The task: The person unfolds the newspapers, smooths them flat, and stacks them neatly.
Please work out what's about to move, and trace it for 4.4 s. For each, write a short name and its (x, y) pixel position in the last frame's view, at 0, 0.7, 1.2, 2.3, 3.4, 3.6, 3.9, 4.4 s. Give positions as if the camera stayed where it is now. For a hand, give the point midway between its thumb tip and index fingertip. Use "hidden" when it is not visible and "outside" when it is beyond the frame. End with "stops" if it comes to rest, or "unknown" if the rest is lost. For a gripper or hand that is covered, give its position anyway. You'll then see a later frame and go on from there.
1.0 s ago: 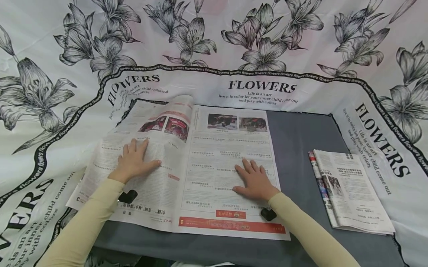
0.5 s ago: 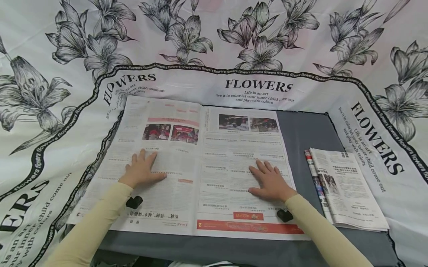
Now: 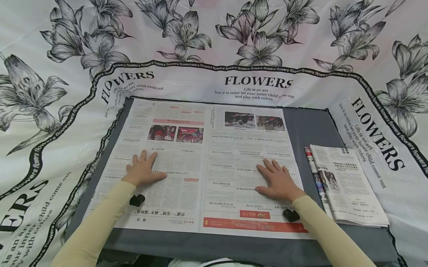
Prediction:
newspaper with red masthead and flower photos: (346, 183) (346, 183) (346, 183) (346, 183) (348, 183) (340, 181) (306, 164) (234, 160)
left hand: (165, 163) (175, 154) (185, 149) (149, 148) stops
right hand: (260, 176) (258, 165) (234, 156) (274, 159) (324, 167) (320, 162) (300, 148) (249, 136)

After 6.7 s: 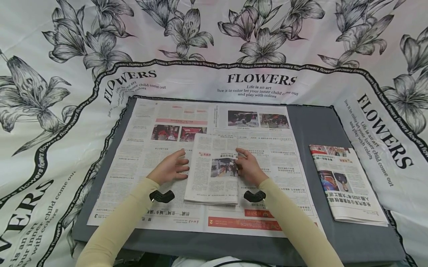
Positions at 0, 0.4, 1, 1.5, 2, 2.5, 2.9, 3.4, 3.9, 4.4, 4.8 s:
newspaper with red masthead and flower photos: (214, 167) (213, 166) (220, 166) (220, 167) (220, 166) (220, 167) (221, 163) (222, 156) stops
left hand: (187, 152) (191, 152) (192, 154) (193, 154) (193, 154) (194, 154) (195, 151) (196, 144) stops
right hand: (240, 153) (239, 153) (221, 162) (200, 190) (200, 191) (202, 192) (202, 187) (203, 178) (204, 177) (207, 175) (212, 166)

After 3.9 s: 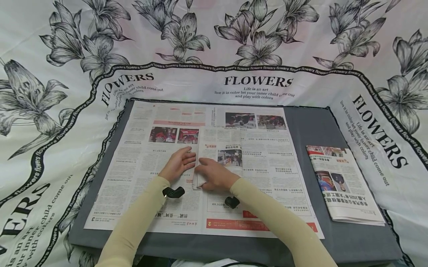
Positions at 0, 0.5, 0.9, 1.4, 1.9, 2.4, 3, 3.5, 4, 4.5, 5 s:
newspaper with red masthead and flower photos: (219, 157) (220, 158) (220, 158) (222, 157) (238, 154) (246, 155) stops
right hand: (201, 179) (204, 176) (210, 168) (236, 152) (274, 156) (289, 168) (299, 168) (293, 173) (276, 179) (260, 178) (260, 177)

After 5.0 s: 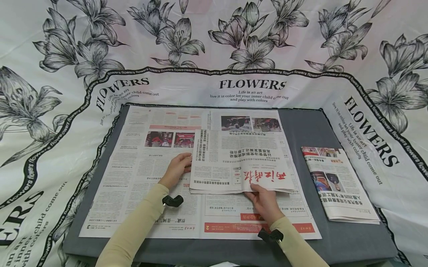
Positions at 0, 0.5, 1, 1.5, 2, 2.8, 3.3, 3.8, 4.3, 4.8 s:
newspaper with red masthead and flower photos: (241, 160) (241, 163) (235, 174) (235, 172) (228, 170) (225, 166) stops
left hand: (195, 155) (197, 151) (196, 157) (194, 161) (189, 168) (188, 169) (191, 179) (196, 187) (198, 185) (242, 187)
right hand: (256, 178) (261, 175) (265, 172) (264, 169) (264, 156) (261, 151) (254, 147) (264, 154) (262, 174) (265, 172)

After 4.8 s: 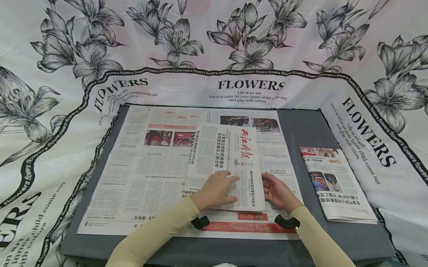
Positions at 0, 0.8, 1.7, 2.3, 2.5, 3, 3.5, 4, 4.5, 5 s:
newspaper with red masthead and flower photos: (224, 165) (224, 164) (224, 164) (224, 164) (224, 164) (223, 165) (220, 163) (206, 161) (210, 167) (210, 167)
left hand: (241, 187) (268, 202) (264, 201) (263, 197) (263, 194) (248, 171) (207, 149) (168, 148) (229, 176) (244, 182)
right hand: (264, 172) (264, 171) (263, 172) (263, 173) (263, 173) (261, 173) (260, 177) (256, 177) (246, 178) (246, 178)

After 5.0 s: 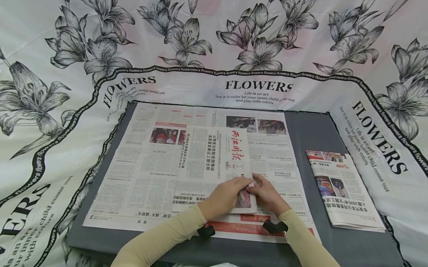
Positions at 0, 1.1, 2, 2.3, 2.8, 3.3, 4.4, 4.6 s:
newspaper with red masthead and flower photos: (215, 167) (217, 158) (219, 157) (223, 157) (226, 156) (234, 154) (233, 159) (232, 163)
left hand: (249, 183) (158, 150) (153, 173) (156, 176) (167, 176) (186, 181) (168, 172) (162, 163)
right hand: (251, 180) (281, 175) (288, 174) (291, 177) (295, 171) (261, 178) (258, 178) (262, 180)

